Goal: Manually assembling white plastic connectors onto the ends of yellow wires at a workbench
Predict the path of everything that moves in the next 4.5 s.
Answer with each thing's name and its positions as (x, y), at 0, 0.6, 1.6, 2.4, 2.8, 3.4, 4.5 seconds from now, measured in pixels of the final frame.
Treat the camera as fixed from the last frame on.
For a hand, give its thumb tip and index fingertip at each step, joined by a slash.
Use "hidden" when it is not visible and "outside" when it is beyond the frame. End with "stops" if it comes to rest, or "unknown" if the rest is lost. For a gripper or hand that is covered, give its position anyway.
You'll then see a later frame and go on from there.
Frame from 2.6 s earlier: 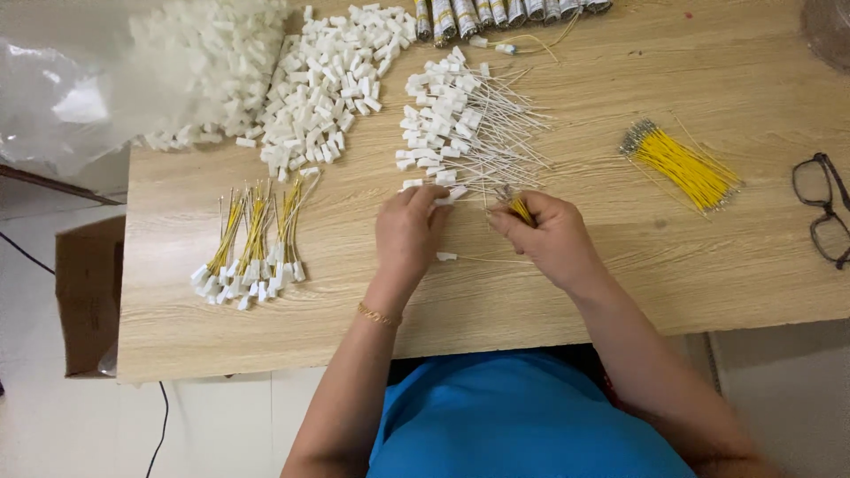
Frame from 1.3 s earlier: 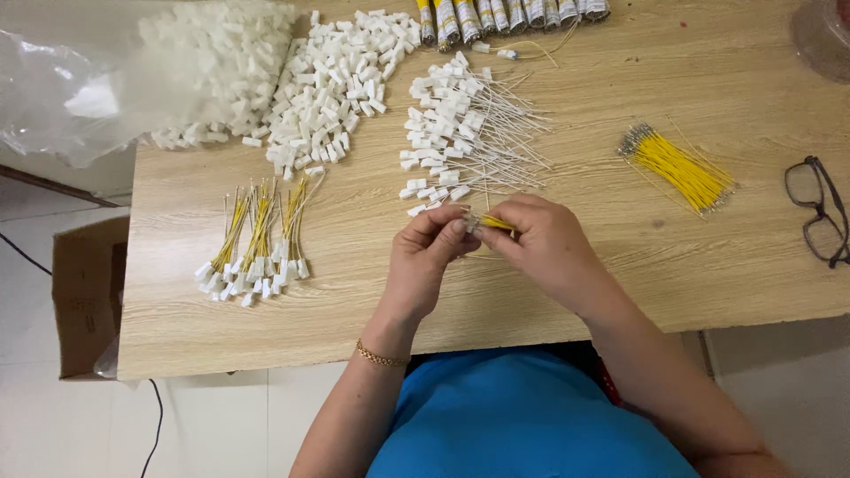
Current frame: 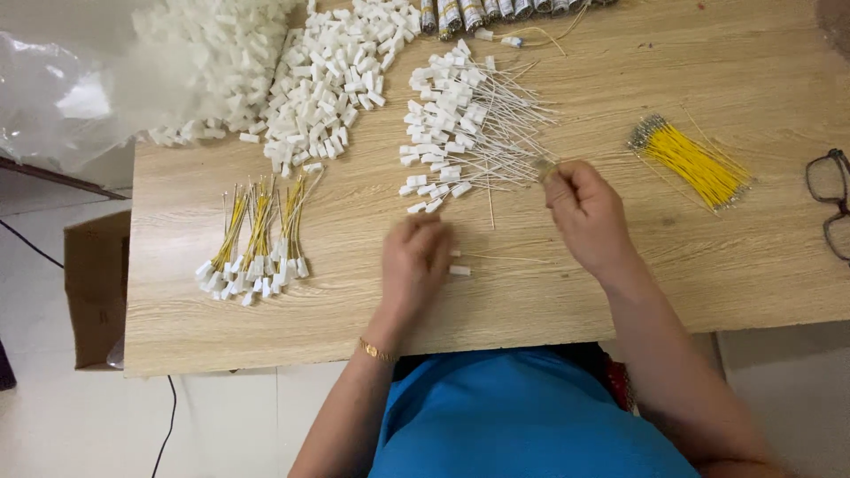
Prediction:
small handful of yellow wires: (549, 170) (527, 196) (514, 211) (506, 223) (500, 218) (493, 221) (555, 182)
white connector with wire: (408, 190) hidden (452, 221) (457, 226) (461, 227) (466, 228) (461, 247)
left hand: (448, 234)/(449, 228) (433, 194)/(427, 187) (456, 227)/(453, 208) (451, 224)/(446, 204) (453, 222)/(447, 205) (459, 225)/(456, 215) (447, 183)/(447, 161)
right hand: (552, 176)/(546, 187) (508, 212)/(514, 209) (489, 220)/(492, 222) (486, 237)/(500, 242) (484, 230)/(493, 234) (481, 232)/(487, 226) (543, 175)/(543, 192)

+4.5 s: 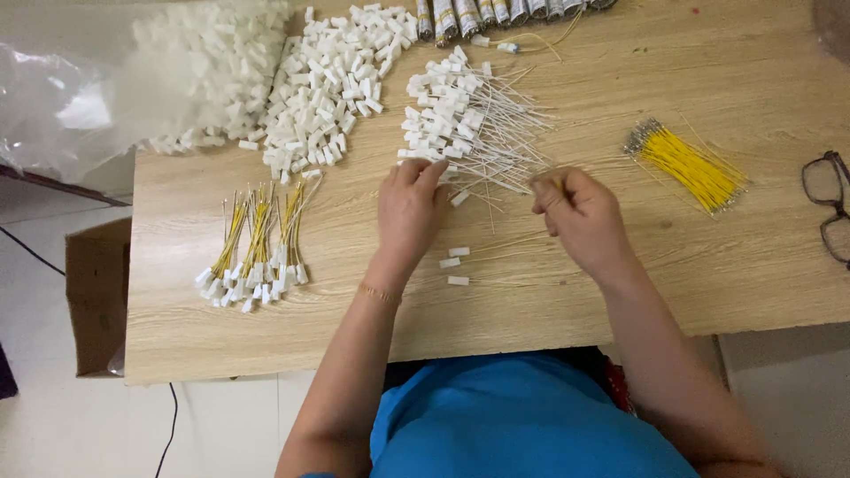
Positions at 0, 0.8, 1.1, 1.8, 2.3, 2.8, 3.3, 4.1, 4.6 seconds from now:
small handful of yellow wires: (551, 186) (500, 208) (495, 213) (524, 208) (506, 222) (499, 224) (497, 226) (553, 171) (527, 195)
white connector with wire: hidden (453, 221) (459, 232) (456, 218) (454, 229) (453, 232) (459, 235) (450, 249) (440, 252)
left hand: (444, 187)/(443, 165) (466, 225)/(466, 203) (460, 218)/(467, 214) (460, 219)/(461, 202) (459, 229)/(461, 211) (459, 232)/(463, 213) (465, 234)/(471, 218) (453, 253)/(459, 241) (413, 215)/(410, 202)
right hand: (539, 179)/(539, 196) (484, 216)/(486, 214) (478, 216)/(481, 214) (496, 220)/(497, 208) (487, 227)/(490, 220) (481, 228)/(481, 223) (484, 234)/(488, 227) (543, 176)/(533, 173) (507, 204)/(510, 190)

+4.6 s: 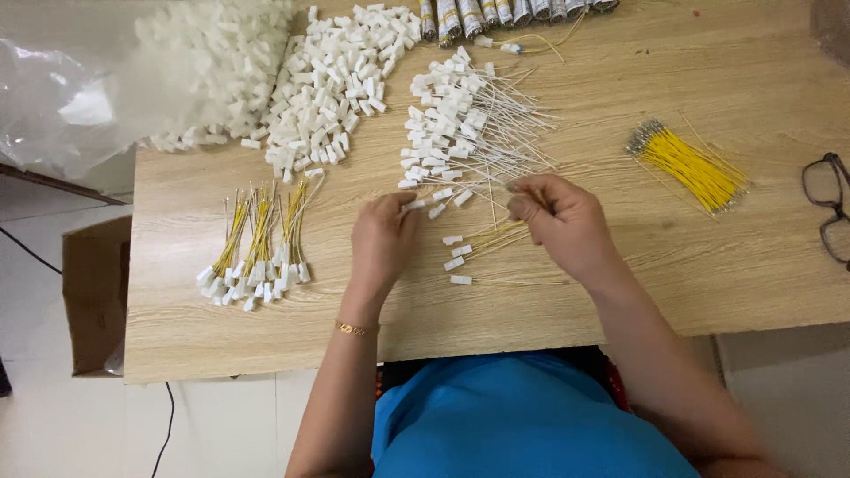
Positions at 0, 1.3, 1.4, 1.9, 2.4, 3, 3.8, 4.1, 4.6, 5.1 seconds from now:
small handful of yellow wires: (534, 194) (514, 220) (513, 221) (516, 216) (512, 217) (506, 220) (547, 194) (504, 203) (498, 219) (509, 221)
white connector with wire: (414, 204) (475, 221) (475, 222) (467, 220) (479, 225) (483, 231) (464, 268) stops
white connector with wire: hidden hidden hidden hidden hidden hidden hidden (414, 192) (459, 224) (467, 232)
left hand: (418, 214)/(415, 200) (474, 220)/(478, 219) (475, 221)/(477, 218) (454, 214)/(464, 208) (465, 219)/(472, 213) (477, 232)/(478, 226) (406, 200)/(403, 183) (417, 196)/(414, 187) (464, 223)/(464, 210) (468, 226)/(469, 221)
right hand: (514, 202)/(516, 188) (488, 228)/(491, 219) (489, 228)/(490, 216) (495, 223)/(493, 218) (496, 217)/(491, 220) (498, 226)/(500, 230) (525, 189)/(527, 195) (495, 216)/(496, 216) (479, 222)/(479, 222) (481, 224)/(484, 222)

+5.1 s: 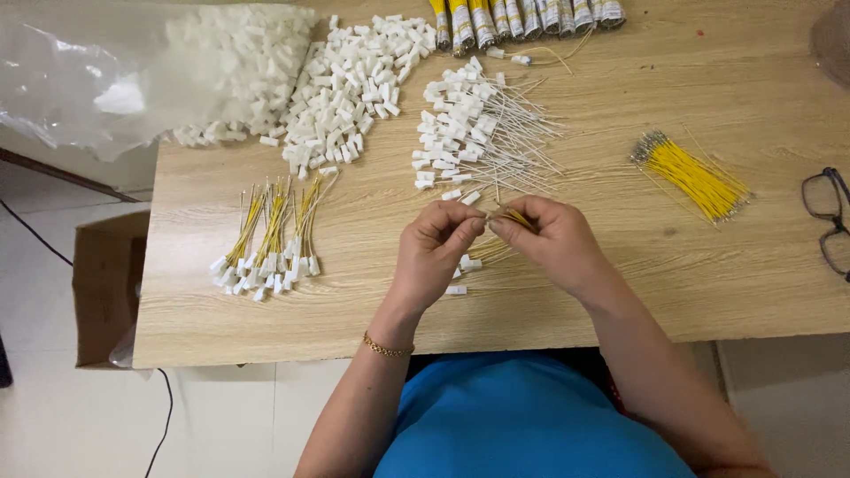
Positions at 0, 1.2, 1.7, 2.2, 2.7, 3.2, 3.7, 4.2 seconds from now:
small handful of yellow wires: (518, 218) (523, 214) (525, 217) (506, 228) (572, 171) (527, 200) (520, 215) (523, 216)
white connector with wire: (479, 219) (471, 221) (487, 222) (480, 234) (457, 239) stops
white connector with wire: hidden hidden hidden hidden hidden (429, 185) (478, 200) (488, 215)
left hand: (478, 222)/(479, 217) (478, 229)/(470, 213) (490, 232)/(483, 214) (484, 242)/(479, 221) (467, 247)/(469, 234) (432, 192)/(427, 182) (478, 207)/(478, 194) (482, 215)/(487, 207)
right hand: (491, 220)/(493, 219) (496, 225)/(504, 222) (511, 224)/(511, 229) (498, 234)/(503, 242) (554, 172)/(543, 164) (514, 200)/(513, 203) (498, 216)/(504, 215) (496, 220)/(498, 215)

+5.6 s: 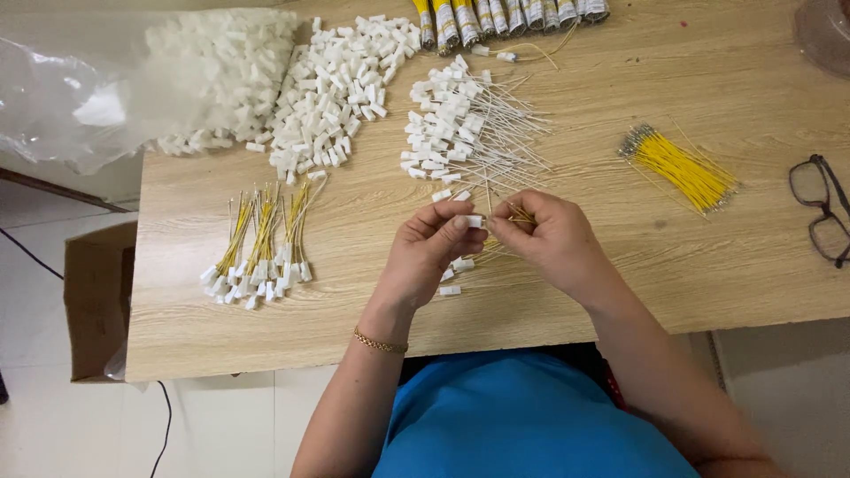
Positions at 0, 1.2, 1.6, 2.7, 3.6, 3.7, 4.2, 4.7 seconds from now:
small handful of yellow wires: (521, 216) (480, 233) (512, 194) (510, 218) (510, 222) (508, 223) (495, 226) (484, 227)
white connector with wire: (471, 220) (455, 233) (454, 231) hidden hidden hidden hidden hidden
white connector with wire: hidden (417, 174) (411, 175) (471, 218) (464, 224) (467, 226) (468, 236) (459, 230)
left hand: (464, 221)/(469, 210) (411, 187)/(411, 171) (415, 186)/(413, 176) (468, 222)/(475, 217) (456, 221)/(460, 212) (460, 222)/(463, 214) (461, 234)/(462, 224) (453, 218)/(444, 208)
right hand: (492, 224)/(494, 219) (482, 243)/(478, 240) (505, 201)/(497, 181) (486, 220)/(484, 219) (484, 229)/(490, 227) (483, 229)/(488, 229) (482, 232)/(484, 236) (483, 227)/(480, 234)

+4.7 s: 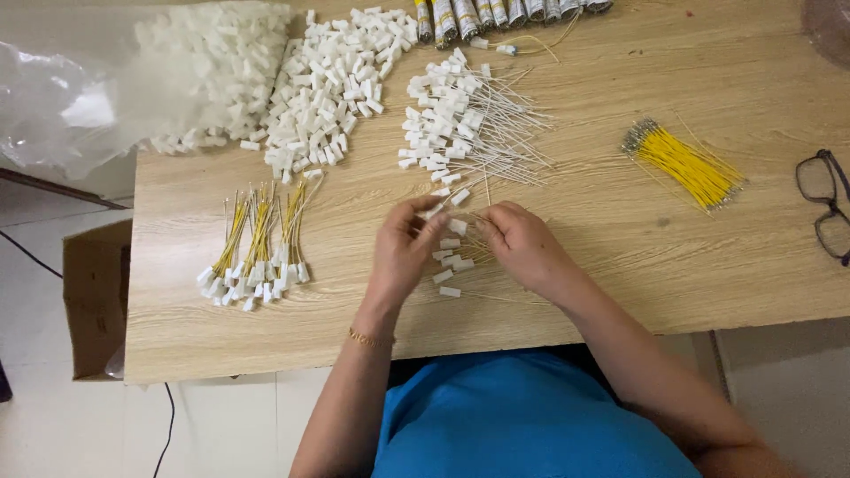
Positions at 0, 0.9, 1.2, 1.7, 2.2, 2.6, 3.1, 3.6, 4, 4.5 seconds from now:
small handful of yellow wires: (483, 223) (505, 214) (510, 220) (510, 223) (505, 226) (496, 231) (496, 216) (507, 211) (516, 219) (512, 225)
white connector with wire: (433, 211) (439, 209) (463, 221) (461, 222) (466, 228) (471, 234) (447, 227) (447, 227) hidden hidden
white connector with wire: (441, 193) (441, 193) (441, 193) (441, 193) (441, 193) (441, 193) (442, 187) (430, 189) (462, 216) (465, 218)
left hand: (452, 215)/(442, 204) (445, 216)/(443, 199) (460, 226)/(463, 212) (451, 224)/(456, 212) (460, 227)/(462, 216) (464, 235)/(467, 228) (448, 193)/(443, 181) (432, 188)/(433, 174) (453, 213)/(464, 198) (453, 214)/(460, 201)
right hand: (482, 224)/(479, 231) (483, 219)/(481, 215) (488, 222)/(492, 217) (484, 226)/(490, 224) (485, 230)/(483, 227) (484, 234)/(484, 235) (490, 214)/(484, 218) (488, 213)/(485, 203) (489, 220)/(489, 214) (488, 225)/(487, 217)

